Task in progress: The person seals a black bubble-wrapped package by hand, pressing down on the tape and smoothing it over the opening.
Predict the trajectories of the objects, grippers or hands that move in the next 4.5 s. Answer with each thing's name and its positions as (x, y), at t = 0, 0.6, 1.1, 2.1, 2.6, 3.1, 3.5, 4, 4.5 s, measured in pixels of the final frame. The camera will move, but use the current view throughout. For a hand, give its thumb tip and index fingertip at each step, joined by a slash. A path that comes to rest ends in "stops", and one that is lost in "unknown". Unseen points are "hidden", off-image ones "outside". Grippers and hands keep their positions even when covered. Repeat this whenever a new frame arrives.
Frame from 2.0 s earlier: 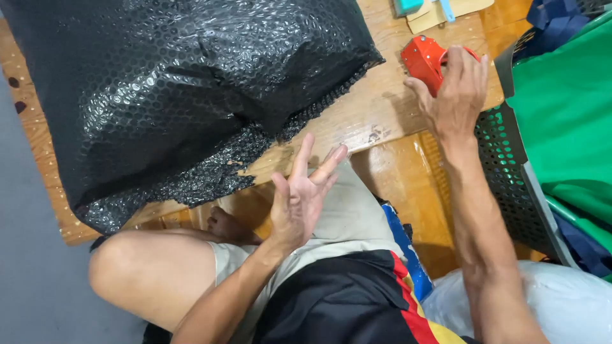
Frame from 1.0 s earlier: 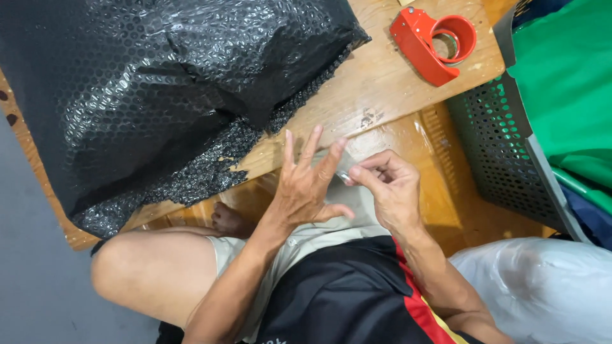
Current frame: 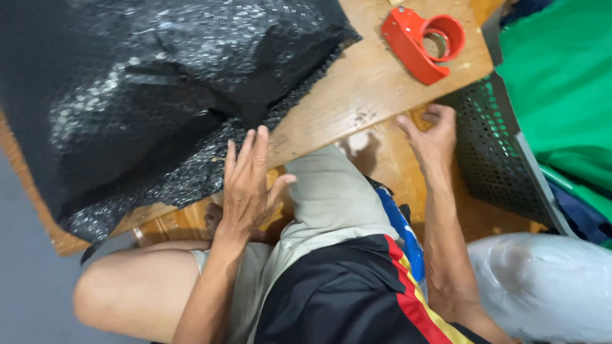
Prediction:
black bubble-wrapped package: (161, 91) (180, 84) (180, 78) (173, 66) (174, 60) (168, 60) (163, 57) stops
piece of clear tape: (411, 115) (398, 123) stops
left hand: (296, 177)/(264, 130) (255, 122)/(262, 109) (247, 98)/(254, 88) (247, 104)/(255, 92) (227, 78)/(234, 81) (265, 115)/(236, 86) (246, 83)/(233, 74) (240, 78)/(230, 79) (224, 73)/(224, 79)
right hand: (402, 115)/(434, 108) (268, 128)/(265, 120) (275, 114)/(273, 121) (257, 99)/(262, 103) (256, 84)/(258, 95) (246, 75)/(252, 80) (243, 76)/(257, 74) (238, 69)/(254, 63) (240, 68)/(254, 58)

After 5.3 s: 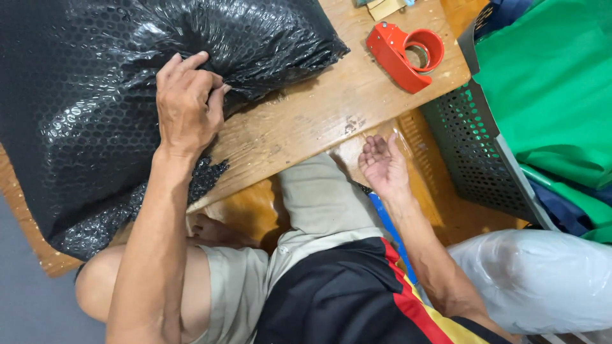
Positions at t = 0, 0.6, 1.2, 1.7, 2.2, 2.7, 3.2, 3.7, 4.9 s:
piece of clear tape: (388, 131) (372, 148) (244, 103) (224, 90) (228, 84) (229, 85) (234, 81) (230, 89) (239, 83)
left hand: (222, 83)/(216, 88) (222, 89)/(213, 91) (221, 89)/(212, 89) (205, 91)/(210, 94) (215, 85)/(206, 83) (220, 88)/(210, 82) (219, 91)/(210, 73) (214, 86)/(208, 70) (226, 86)/(215, 68)
right hand: (393, 134)/(378, 139) (379, 134)/(380, 136) (247, 99)/(255, 90) (233, 85)/(235, 74) (233, 80)/(219, 32) (212, 67)/(227, 29) (239, 62)/(238, 35) (216, 79)/(237, 44) (254, 69)/(243, 44)

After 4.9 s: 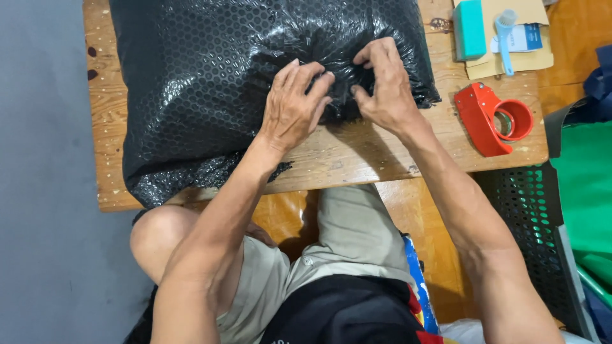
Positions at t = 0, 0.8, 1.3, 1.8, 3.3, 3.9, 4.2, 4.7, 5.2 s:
red tape dispenser: (491, 118) (491, 118) (491, 118) (489, 111) (359, 225) (358, 227) (355, 230) stops
black bubble-wrapped package: (266, 73) (266, 74) (266, 73) (269, 72) (273, 96) stops
left hand: (327, 95)/(329, 77) (327, 95)/(328, 84) (325, 97)/(329, 84) (327, 102)/(324, 97) (342, 188)/(335, 174) (339, 187)/(330, 166) (337, 185)/(327, 164) stops
right hand: (359, 88)/(359, 64) (339, 93)/(359, 63) (341, 97)/(356, 70) (484, 112)/(513, 104) (350, 258)/(356, 229) (349, 257)/(362, 240) stops

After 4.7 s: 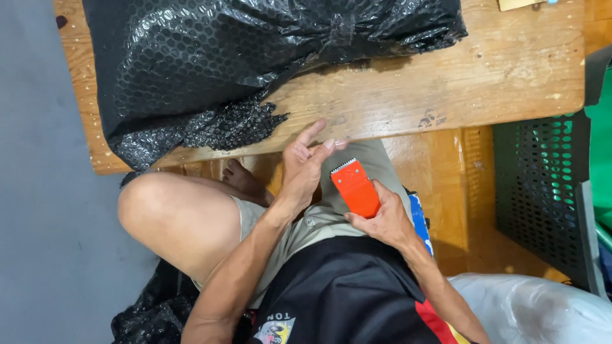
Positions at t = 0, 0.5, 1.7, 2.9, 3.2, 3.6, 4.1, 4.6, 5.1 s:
red tape dispenser: (356, 189) (353, 189) (353, 185) (424, 139) (514, 54) (512, 59) stops
piece of clear tape: (339, 147) (342, 147) (346, 157) (387, 139) (378, 134) (370, 148) (374, 155) (380, 164) (468, 152)
left hand: (334, 142)/(324, 118) (335, 144)/(322, 114) (344, 151)/(331, 118) (382, 207)/(374, 139) (353, 180)/(354, 116) (306, 148)/(350, 112) (335, 191)/(352, 119) (387, 223)/(381, 136) (366, 167)/(346, 112)
right hand: (348, 218)/(359, 200) (345, 216)/(358, 198) (345, 210)/(354, 198) (408, 152)/(433, 138) (478, 67)/(526, 68) (481, 73)/(526, 57) (379, 145)/(378, 137) (388, 161)/(395, 156) (475, 137)/(482, 142)

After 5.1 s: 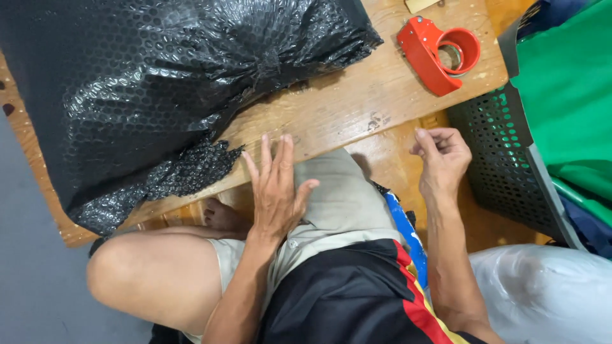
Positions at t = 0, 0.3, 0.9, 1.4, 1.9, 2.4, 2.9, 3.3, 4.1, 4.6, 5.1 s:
black bubble-wrapped package: (172, 78) (172, 78) (172, 78) (173, 76) (143, 89) (150, 91) (150, 89) (162, 79) (154, 84) (160, 75) (164, 73)
piece of clear tape: (414, 145) (408, 135) (400, 131) stops
left hand: (319, 183)/(288, 137) (306, 176)/(280, 140) (179, 183)/(164, 170) (139, 154)/(132, 153) (147, 189)/(139, 177) (148, 175)/(150, 170) (129, 182)/(135, 175) (160, 173)/(154, 161) (151, 176)/(154, 166) (157, 167)/(160, 150) (160, 162)/(166, 160)
right hand: (417, 130)/(425, 132) (412, 119)/(420, 123) (405, 127)/(430, 123) (200, 188)/(184, 167) (169, 160)/(177, 153) (161, 194)/(159, 187) (163, 167)/(166, 165) (171, 158)/(170, 153) (184, 158)/(184, 159) (194, 162)/(189, 159) (194, 157)/(190, 155)

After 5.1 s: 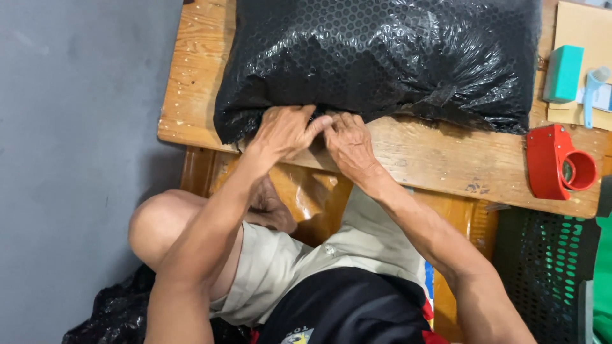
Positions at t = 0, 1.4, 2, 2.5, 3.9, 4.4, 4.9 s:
left hand: (330, 117)/(312, 117) (306, 115)/(299, 116) (299, 117)/(296, 114) (315, 130)/(302, 117) (324, 112)/(317, 108) (325, 109)/(316, 102) (325, 96)/(317, 92)
right hand: (331, 128)/(327, 125) (332, 113)/(331, 106) (340, 114)/(346, 106) (339, 114)/(347, 119) (337, 118)/(356, 113) (339, 102)/(355, 107) (329, 102)/(350, 91)

